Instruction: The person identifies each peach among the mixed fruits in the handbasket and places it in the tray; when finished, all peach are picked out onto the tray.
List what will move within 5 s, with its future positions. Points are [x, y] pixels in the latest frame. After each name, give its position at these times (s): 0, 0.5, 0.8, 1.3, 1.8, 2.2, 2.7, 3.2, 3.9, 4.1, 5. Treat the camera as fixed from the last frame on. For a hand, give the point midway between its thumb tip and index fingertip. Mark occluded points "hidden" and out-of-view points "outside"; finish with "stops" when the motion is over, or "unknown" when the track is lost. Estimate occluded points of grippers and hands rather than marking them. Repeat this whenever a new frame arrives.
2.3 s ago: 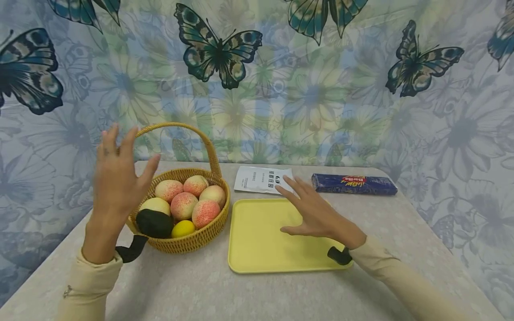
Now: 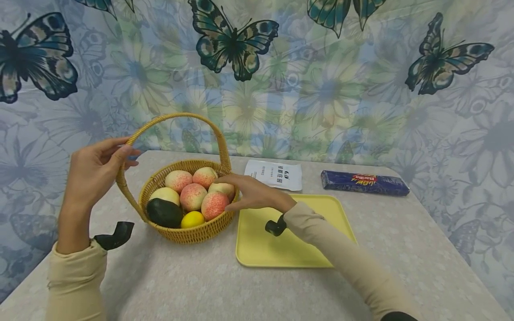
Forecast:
pink and yellow peach: [214, 206] [214, 206] [214, 206] [214, 205] [214, 202] [215, 197] [221, 188] [227, 186] [238, 180] [241, 181] [254, 195]
right hand: [212, 197] [205, 201] [203, 203] [202, 202] [203, 198] [204, 192] [211, 183] [218, 178] [226, 178] [229, 179] [245, 191]

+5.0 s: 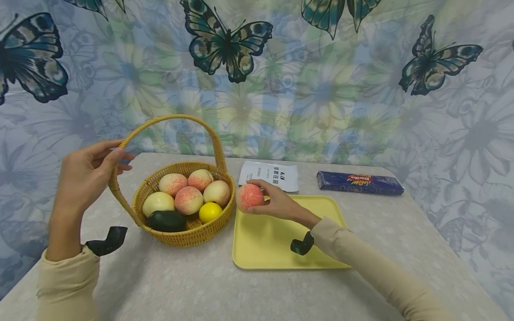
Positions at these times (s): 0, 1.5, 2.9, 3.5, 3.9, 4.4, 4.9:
pink and yellow peach: [250, 198] [258, 206] [256, 207] stops
right hand: [241, 195] [250, 202] [249, 202] [245, 188] [232, 181] [214, 186] [204, 187]

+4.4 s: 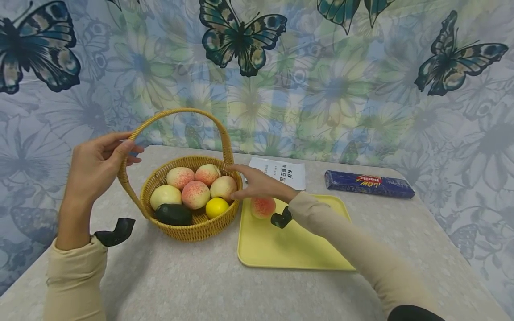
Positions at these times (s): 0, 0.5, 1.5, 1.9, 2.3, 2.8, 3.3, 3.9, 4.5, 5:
pale peach with pink blush: [223, 189] [223, 189] [221, 190] [222, 190] [222, 187] [218, 186] [216, 184] [217, 184] [223, 182] [230, 178]
right hand: [221, 181] [211, 182] [211, 186] [212, 188] [213, 189] [207, 186] [205, 183] [202, 182] [210, 179] [217, 174]

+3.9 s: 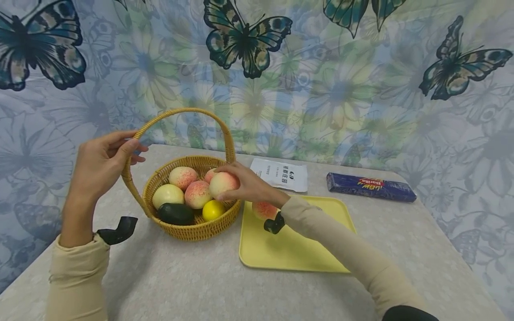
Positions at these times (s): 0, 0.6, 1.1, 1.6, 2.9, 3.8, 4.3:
pale peach with pink blush: [224, 186] [230, 184] [237, 180] [249, 180] [279, 188] [296, 197] [296, 205]
right hand: [209, 184] [218, 181] [225, 176] [237, 176] [269, 183] [287, 195] [287, 201]

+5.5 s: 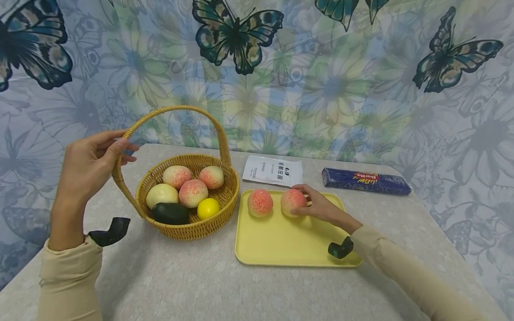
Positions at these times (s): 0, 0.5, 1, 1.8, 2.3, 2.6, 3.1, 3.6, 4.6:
right hand: [285, 199] [286, 197] [286, 182] [243, 163] [212, 161] [203, 163] [189, 168] [179, 179] [175, 188]

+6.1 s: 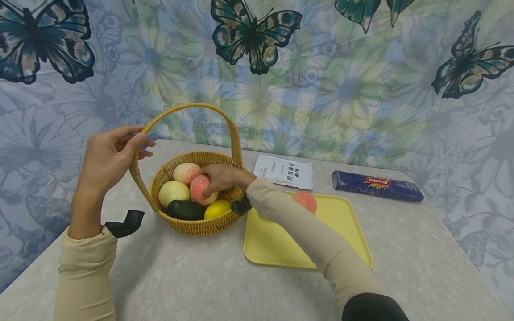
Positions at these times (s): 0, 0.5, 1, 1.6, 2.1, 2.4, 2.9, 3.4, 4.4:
pink and yellow peach: [203, 190] [204, 188] [213, 188] [224, 191] [228, 190] [233, 190] [242, 192] [255, 197] [288, 200]
right hand: [193, 187] [197, 185] [205, 185] [215, 187] [221, 186] [226, 186] [235, 188] [249, 194] [282, 197]

